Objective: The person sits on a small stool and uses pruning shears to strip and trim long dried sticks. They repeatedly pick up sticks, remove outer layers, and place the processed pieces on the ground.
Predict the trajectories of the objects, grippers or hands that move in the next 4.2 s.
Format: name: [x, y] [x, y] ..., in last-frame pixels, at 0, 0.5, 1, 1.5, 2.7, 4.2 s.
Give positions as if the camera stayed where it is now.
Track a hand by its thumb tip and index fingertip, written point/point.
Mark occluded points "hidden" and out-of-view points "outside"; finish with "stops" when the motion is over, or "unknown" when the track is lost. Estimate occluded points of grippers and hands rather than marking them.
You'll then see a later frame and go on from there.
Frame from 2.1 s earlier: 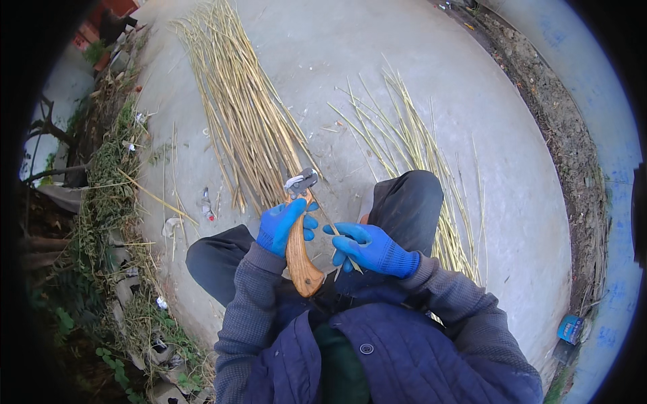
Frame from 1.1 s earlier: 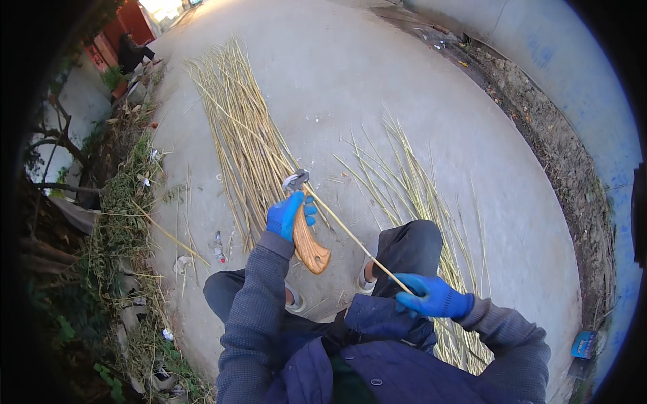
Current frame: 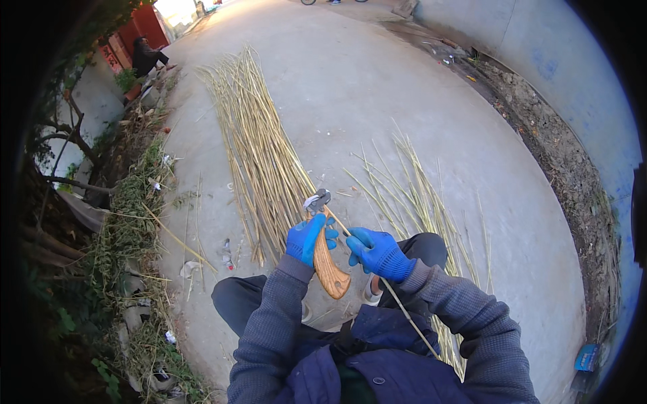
wooden-handled pruning shears: [320, 247] [247, 228] [159, 221] [209, 229] [257, 239] [249, 237]
long dried stick: [328, 211] [298, 234] [404, 212] [463, 229] hidden hidden
left hand: [319, 215]/[324, 218] [237, 206]/[243, 203] [149, 204]/[152, 202] [201, 207]/[205, 203] [253, 212]/[261, 217] [246, 213]/[255, 217]
right hand: [352, 245]/[349, 241] [419, 305]/[418, 300] [533, 308]/[533, 304] [513, 323]/[514, 323] [376, 204]/[381, 202] [345, 209]/[343, 211]

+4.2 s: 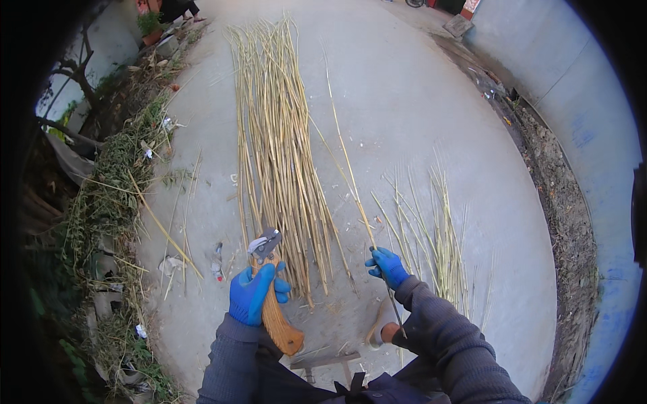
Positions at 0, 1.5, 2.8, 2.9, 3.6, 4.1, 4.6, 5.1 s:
wooden-handled pruning shears: [269, 297] outside outside [318, 403] [273, 328] [303, 317] [299, 305] [231, 282]
long dried stick: [354, 187] [402, 272] [336, 288] [331, 291] [291, 303] [338, 303] [360, 309] [342, 336]
left hand: [269, 266]/[277, 266] outside/[342, 400] [330, 395]/[331, 384] [332, 392]/[334, 381] [273, 299]/[285, 288] [305, 289]/[306, 276] [304, 274]/[308, 263] [233, 253]/[240, 243]
right hand: [374, 253]/[369, 253] [381, 347]/[372, 340] [373, 379]/[366, 363] [362, 389]/[354, 377] outside [391, 371]/[384, 363] [427, 389]/[420, 372] outside/[434, 398]

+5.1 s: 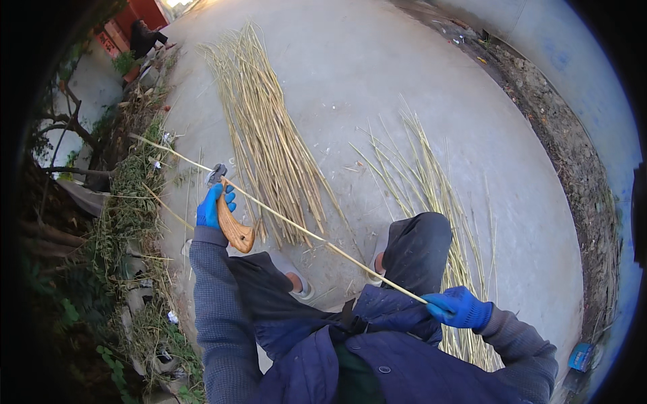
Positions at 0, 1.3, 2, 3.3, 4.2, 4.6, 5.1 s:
wooden-handled pruning shears: [224, 212] [150, 224] [230, 207] [265, 217] [259, 220] [263, 221] [290, 309]
long dried stick: [308, 233] [460, 168] hidden hidden hidden hidden hidden
long dried stick: hidden hidden hidden [331, 132] [517, 206] [482, 166] [340, 152]
left hand: [221, 185]/[228, 183] [139, 207]/[146, 202] [228, 179]/[236, 177] [264, 189]/[273, 193] [254, 194]/[261, 195] [259, 194]/[267, 195] [302, 288]/[312, 291]
right hand: [427, 309]/[421, 300] [548, 296]/[549, 294] [520, 363]/[529, 359] [391, 188]/[395, 194] [577, 359]/[575, 362] [533, 293]/[531, 298] [350, 207]/[350, 216]

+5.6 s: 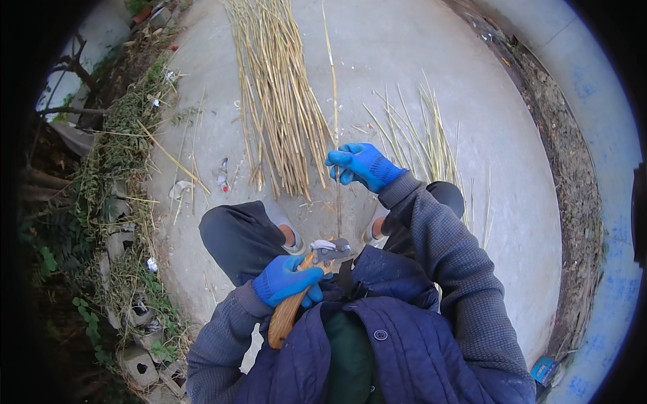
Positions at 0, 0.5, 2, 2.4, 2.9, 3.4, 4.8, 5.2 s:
wooden-handled pruning shears: [297, 290] [290, 275] [350, 172] [246, 121] [340, 164] [264, 139] [133, 162] [202, 156]
long dried stick: [336, 111] [321, 134] [382, 149] [352, 170] [377, 144] [371, 182] [492, 170] [489, 257]
left hand: [318, 271]/[320, 279] [311, 251]/[313, 257] [357, 136]/[358, 139] [249, 91]/[253, 93] [347, 127]/[349, 132] [261, 107]/[266, 108] [126, 143]/[134, 140] [199, 130]/[205, 126]
right hand: [332, 152]/[331, 163] [315, 199]/[325, 207] [399, 184]/[394, 187] [473, 296]/[474, 288] [411, 197]/[404, 188] [458, 257]/[459, 250] [533, 296]/[534, 293] [504, 322]/[504, 324]

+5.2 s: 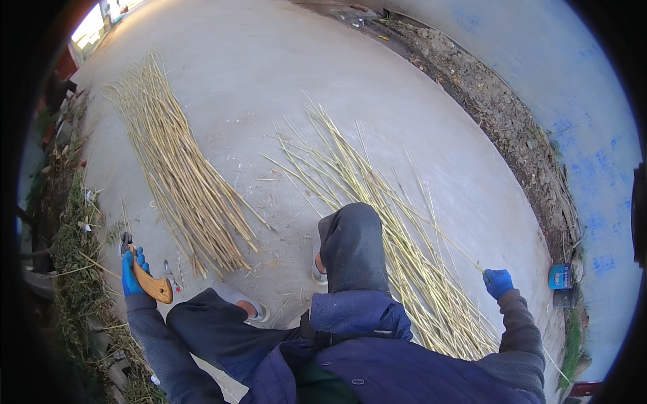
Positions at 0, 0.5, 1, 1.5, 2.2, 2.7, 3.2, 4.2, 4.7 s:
wooden-handled pruning shears: [142, 275] [161, 261] [175, 259] [173, 263] [170, 261] [180, 257] [187, 251] [265, 347] [260, 341]
long dried stick: hidden hidden [210, 168] [210, 168] [231, 164] [331, 115] [476, 164] [217, 158] [231, 152]
left hand: [127, 254]/[131, 246] [148, 234]/[157, 229] [164, 231]/[174, 233] [165, 250]/[176, 256] [160, 240]/[171, 241] [165, 230]/[175, 231] [173, 225]/[179, 227] [273, 325]/[281, 328] [268, 324]/[271, 321]
right hand: [487, 280]/[488, 281] [496, 304]/[498, 302] [302, 184]/[307, 180] [258, 228]/[264, 216] [311, 175]/[315, 181] [505, 187]/[504, 181] [547, 275]/[546, 275] [247, 210]/[235, 218] [236, 210]/[225, 215]

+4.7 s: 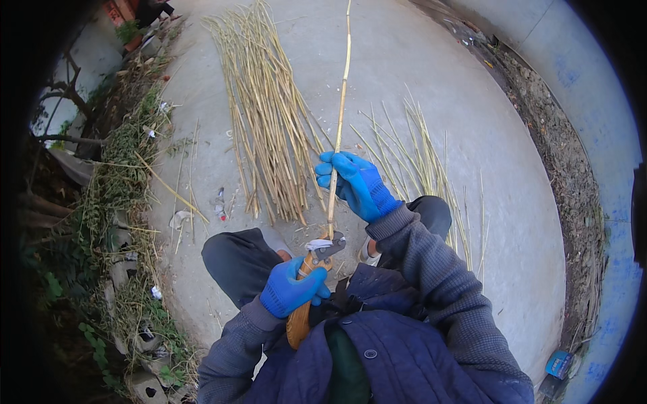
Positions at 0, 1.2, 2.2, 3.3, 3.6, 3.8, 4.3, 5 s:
wooden-handled pruning shears: [304, 286] [307, 297] [248, 175] [268, 189] [287, 197] [215, 183] [160, 183] [174, 189]
long dried stick: [342, 109] [347, 131] [309, 177] [311, 179] [318, 182] [343, 199] [343, 207] [503, 254]
left hand: [322, 272]/[323, 272] [329, 285]/[326, 281] [241, 142]/[248, 143] [261, 158]/[269, 157] [279, 166]/[285, 166] [205, 160]/[210, 157] [153, 161]/[159, 157] [168, 168]/[174, 162]
right hand: [341, 155]/[325, 157] [346, 137]/[329, 152] [435, 307]/[434, 296] [416, 269]/[410, 253] [375, 228]/[379, 227] [454, 253]/[455, 250] [521, 263]/[520, 257] [522, 314]/[523, 315]

